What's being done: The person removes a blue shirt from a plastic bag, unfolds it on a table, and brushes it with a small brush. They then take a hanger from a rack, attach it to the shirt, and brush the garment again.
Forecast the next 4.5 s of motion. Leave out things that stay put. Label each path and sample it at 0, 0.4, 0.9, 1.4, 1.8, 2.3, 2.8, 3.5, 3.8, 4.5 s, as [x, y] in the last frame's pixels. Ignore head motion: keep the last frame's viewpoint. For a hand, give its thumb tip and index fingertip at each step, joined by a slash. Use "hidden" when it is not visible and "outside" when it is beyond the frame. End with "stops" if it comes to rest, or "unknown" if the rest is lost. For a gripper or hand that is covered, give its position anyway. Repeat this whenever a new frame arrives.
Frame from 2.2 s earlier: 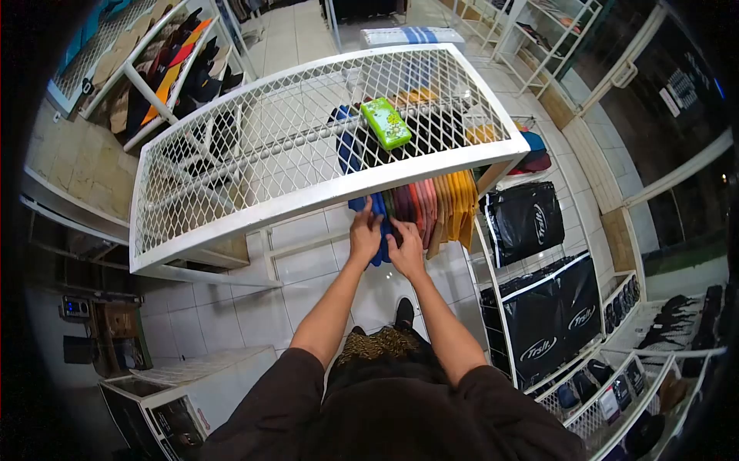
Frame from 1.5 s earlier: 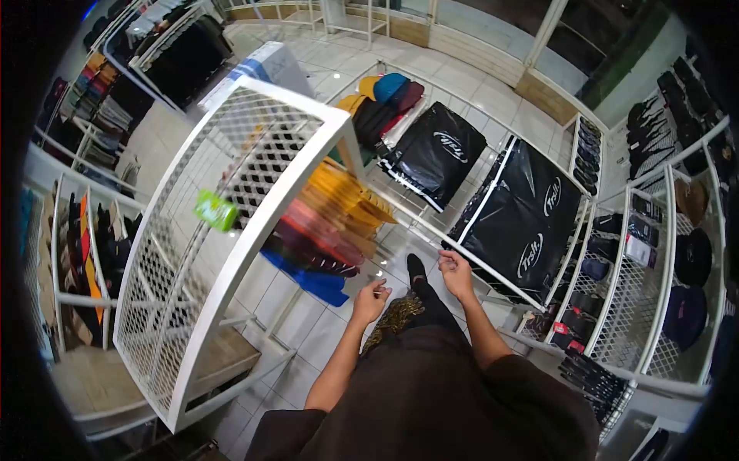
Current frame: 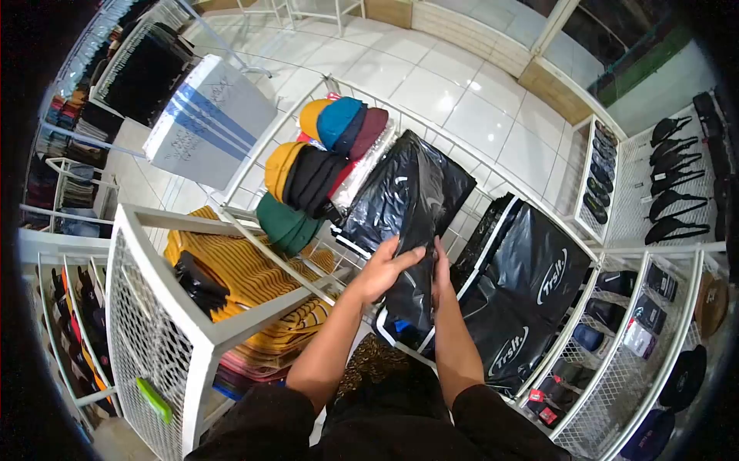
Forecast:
black plastic bag with white logo: [416, 236] [401, 307] outside [159, 453] [155, 436] [151, 435] [155, 420] [157, 421] [157, 433] [162, 450]
blue T-shirt with white logo: hidden hidden hidden hidden hidden hidden [148, 383] [141, 374] [142, 357] [139, 401]
left hand: [423, 251]/[426, 243] [335, 416]/[331, 370] outside outside outside outside outside outside outside outside
right hand: [437, 239]/[417, 244] [457, 314]/[467, 286] outside [112, 436]/[100, 422] [174, 455]/[163, 436] [153, 432]/[143, 420] [160, 420]/[157, 406] [147, 408]/[144, 396] [118, 367]/[115, 351] [163, 441]/[153, 432]

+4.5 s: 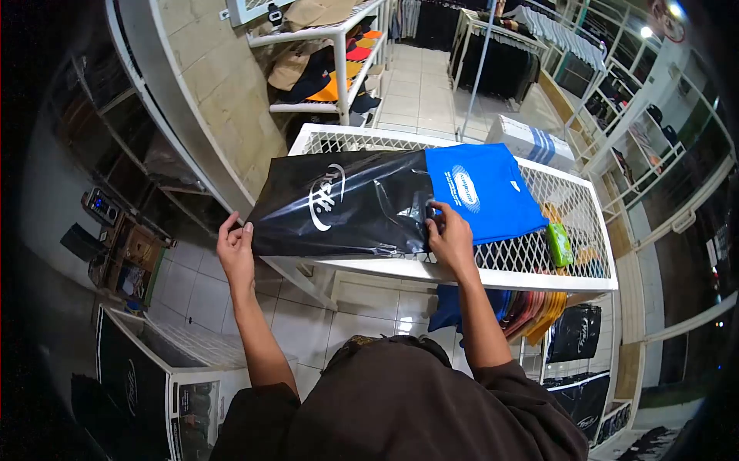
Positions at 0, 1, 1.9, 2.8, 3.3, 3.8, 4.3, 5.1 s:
black plastic bag with white logo: [344, 204] [288, 251] [319, 270] [399, 325] [300, 365] [138, 398] [116, 375] [130, 386]
left hand: [250, 224]/[238, 211] [211, 310]/[208, 300] [390, 345]/[382, 319] [328, 337]/[332, 320] [247, 384]/[251, 370] [122, 433]/[121, 422] [139, 434]/[127, 436] [142, 440]/[142, 442]
right hand: [429, 225]/[433, 209] [323, 268]/[333, 239] [384, 272]/[396, 241] [453, 292]/[448, 281] [340, 301]/[331, 300] [112, 335]/[113, 326] [104, 313]/[109, 306] [119, 327]/[120, 312]

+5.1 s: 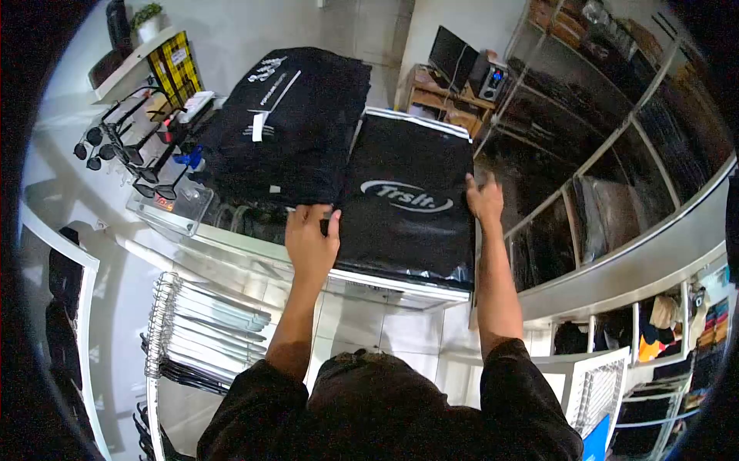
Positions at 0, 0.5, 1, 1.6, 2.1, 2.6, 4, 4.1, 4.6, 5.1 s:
black plastic bag with white logo: [409, 198] [411, 202] [410, 207] [440, 214] stops
blue T-shirt with white logo: [597, 440] [597, 440] [597, 440] [597, 440] [597, 440] outside outside outside outside outside
left hand: [334, 213]/[328, 211] [361, 242]/[369, 224] [341, 250]/[335, 230] [437, 315]/[442, 297] [544, 442]/[554, 436] [593, 447]/[598, 444] [578, 449]/[589, 447] [578, 451]/[590, 449] [580, 448]/[591, 443] [579, 459]/[591, 446]
right hand: [469, 179]/[482, 177] [390, 248]/[415, 220] [465, 270]/[478, 257] [509, 335]/[527, 324] outside outside outside outside outside outside

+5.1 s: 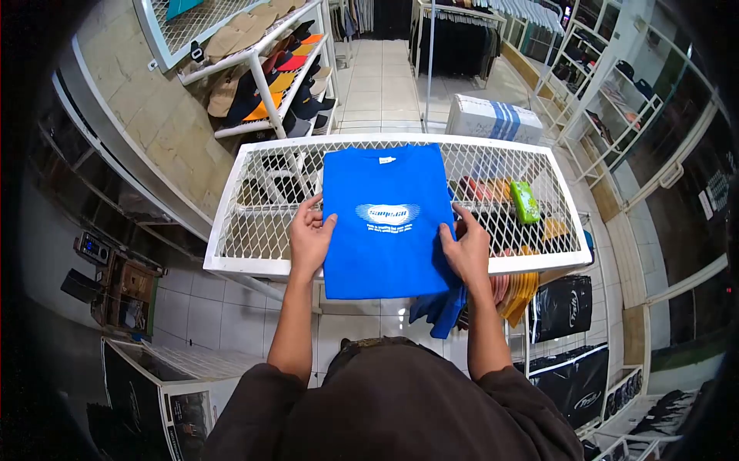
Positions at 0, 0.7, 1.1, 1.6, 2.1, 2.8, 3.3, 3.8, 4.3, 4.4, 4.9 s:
blue T-shirt with white logo: [387, 221] [382, 177] [384, 191] [382, 187] [383, 166] [375, 172] [373, 216] [381, 222] [391, 226] [401, 228] [395, 224]
left hand: [336, 216]/[322, 196] [333, 125]/[336, 115] [334, 194]/[320, 188] [339, 262]/[328, 212] [335, 150]/[313, 134] [306, 162]/[300, 144] [319, 247]/[313, 209] [334, 290]/[317, 257] [442, 166]/[424, 156] [439, 159]/[423, 153] [419, 138]/[414, 141]
right hand: [440, 229]/[457, 206] [429, 126]/[424, 124] [424, 188]/[445, 181] [427, 260]/[442, 199] [424, 143]/[451, 135] [445, 156]/[458, 136] [447, 234]/[460, 198] [440, 282]/[459, 250] [433, 286]/[449, 285] [433, 289]/[446, 287] [419, 291]/[432, 281]

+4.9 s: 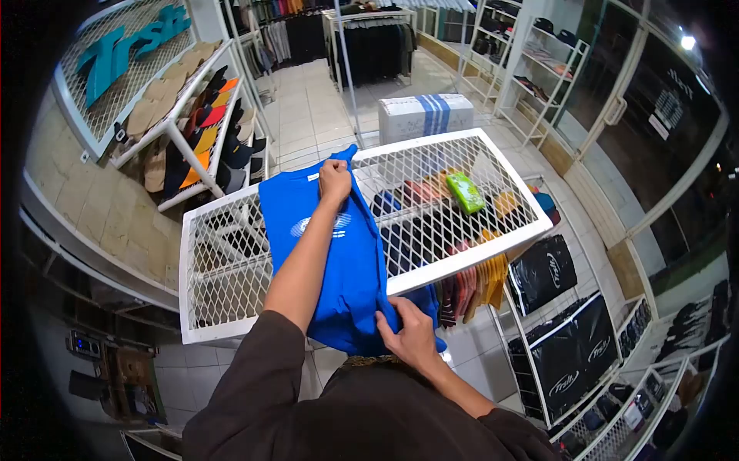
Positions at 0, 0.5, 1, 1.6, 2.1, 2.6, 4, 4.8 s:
blue T-shirt with white logo: [341, 254] [319, 244] [319, 235] [287, 209] [317, 235] [332, 242] [330, 246] [345, 232]
left hand: [342, 160]/[339, 164] [281, 184]/[289, 180] [273, 199]/[260, 197] [200, 181]/[199, 182] [252, 242]/[247, 244] [278, 329]/[276, 340] [286, 333]/[280, 328] [285, 291]/[290, 287]
right hand: [379, 314]/[388, 301] [330, 187]/[332, 180] [329, 149]/[330, 155] [391, 115]/[396, 121] [397, 177]/[404, 171] [396, 296]/[404, 303] [260, 221]/[275, 215] [259, 212]/[271, 207]

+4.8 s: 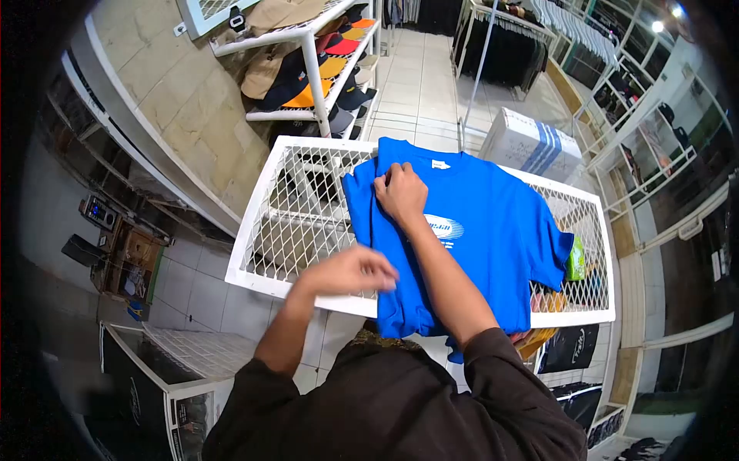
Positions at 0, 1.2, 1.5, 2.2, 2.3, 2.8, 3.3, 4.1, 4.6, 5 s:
blue T-shirt with white logo: [456, 240] [420, 242] [432, 249] [430, 271] [429, 274] [430, 280] [433, 267] [426, 242] [448, 258] [450, 293]
left hand: [390, 286]/[393, 281] [315, 259]/[302, 269] [348, 319]/[342, 319] [340, 322]/[351, 311] [350, 324]/[355, 306] [310, 309]/[317, 292] [314, 192]/[318, 173] [355, 177]/[343, 165] [314, 270]/[297, 239] [285, 306]/[281, 296]
right hand: [379, 178]/[392, 178] [475, 234]/[485, 224] [523, 321]/[533, 324] [522, 316]/[530, 313] [512, 317]/[525, 308] [526, 303]/[537, 292] [561, 217]/[570, 189] [524, 203]/[545, 191] [527, 292]/[548, 260] [526, 345]/[535, 322]

